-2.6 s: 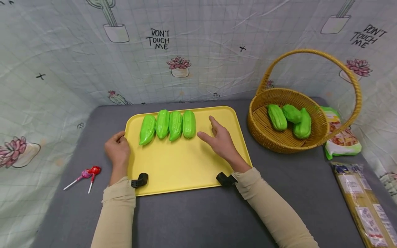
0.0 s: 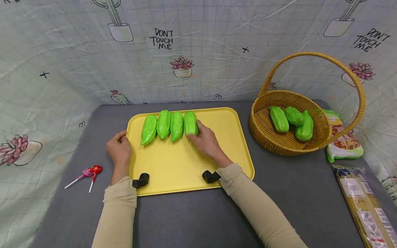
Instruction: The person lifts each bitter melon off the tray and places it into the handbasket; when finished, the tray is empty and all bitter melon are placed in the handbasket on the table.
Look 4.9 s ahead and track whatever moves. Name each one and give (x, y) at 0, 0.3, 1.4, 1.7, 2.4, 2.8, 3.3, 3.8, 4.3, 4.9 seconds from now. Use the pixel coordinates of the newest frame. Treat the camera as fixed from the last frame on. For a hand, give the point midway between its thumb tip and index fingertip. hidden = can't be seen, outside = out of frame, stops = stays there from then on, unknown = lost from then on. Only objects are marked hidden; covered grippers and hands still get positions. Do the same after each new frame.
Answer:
green bitter melon: (191, 124) (193, 123) (213, 118) (217, 117) (236, 113) (244, 111) (263, 109) (271, 114) (268, 116) (265, 121)
right hand: (190, 126) (192, 125) (214, 122) (219, 121) (238, 118) (247, 116) (266, 114) (273, 116) (270, 119) (269, 119)

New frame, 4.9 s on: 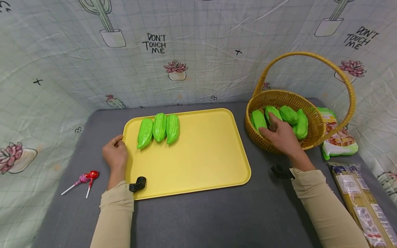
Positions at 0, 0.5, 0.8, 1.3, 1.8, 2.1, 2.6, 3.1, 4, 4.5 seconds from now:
right hand: (263, 119) (263, 120) (263, 120) (262, 119) (262, 116) (255, 113) (236, 117) (215, 122) (188, 128) (177, 129)

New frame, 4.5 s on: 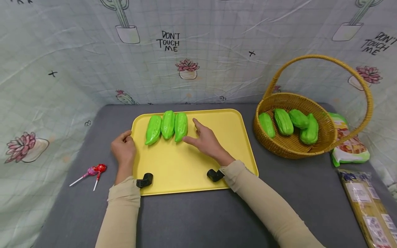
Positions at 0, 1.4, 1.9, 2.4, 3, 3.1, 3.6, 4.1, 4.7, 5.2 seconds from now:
green bitter melon: (181, 127) (180, 126) (179, 126) (181, 125) (185, 121) (186, 120) (194, 117) (212, 114) (235, 112) (252, 110)
right hand: (187, 127) (179, 129) (180, 130) (182, 129) (186, 126) (187, 125) (196, 123) (213, 120) (238, 119) (255, 118)

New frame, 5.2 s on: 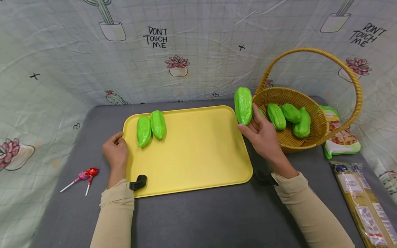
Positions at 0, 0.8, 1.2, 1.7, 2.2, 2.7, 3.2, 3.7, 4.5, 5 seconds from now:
green bitter melon: (243, 105) (290, 100) (306, 99) (303, 106) (297, 112) (287, 121) (284, 127) (280, 129) stops
right hand: (246, 113) (288, 106) (301, 104) (295, 110) (293, 115) (299, 112) (300, 112) (299, 112) (279, 108) (261, 109)

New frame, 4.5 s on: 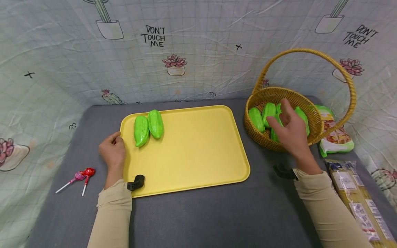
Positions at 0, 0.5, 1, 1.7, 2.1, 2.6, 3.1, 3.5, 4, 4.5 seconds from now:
right hand: (275, 107) (258, 108) (239, 113) (219, 118) (207, 123) (184, 128) (174, 127) (167, 129) (160, 129) (157, 126)

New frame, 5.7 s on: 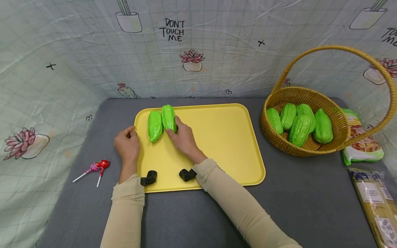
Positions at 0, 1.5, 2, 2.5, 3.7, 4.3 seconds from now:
green bitter melon: (169, 119) (190, 112) (207, 108) (231, 107) (301, 109) (318, 116)
right hand: (169, 121) (193, 118) (210, 116) (234, 115) (305, 117) (320, 119)

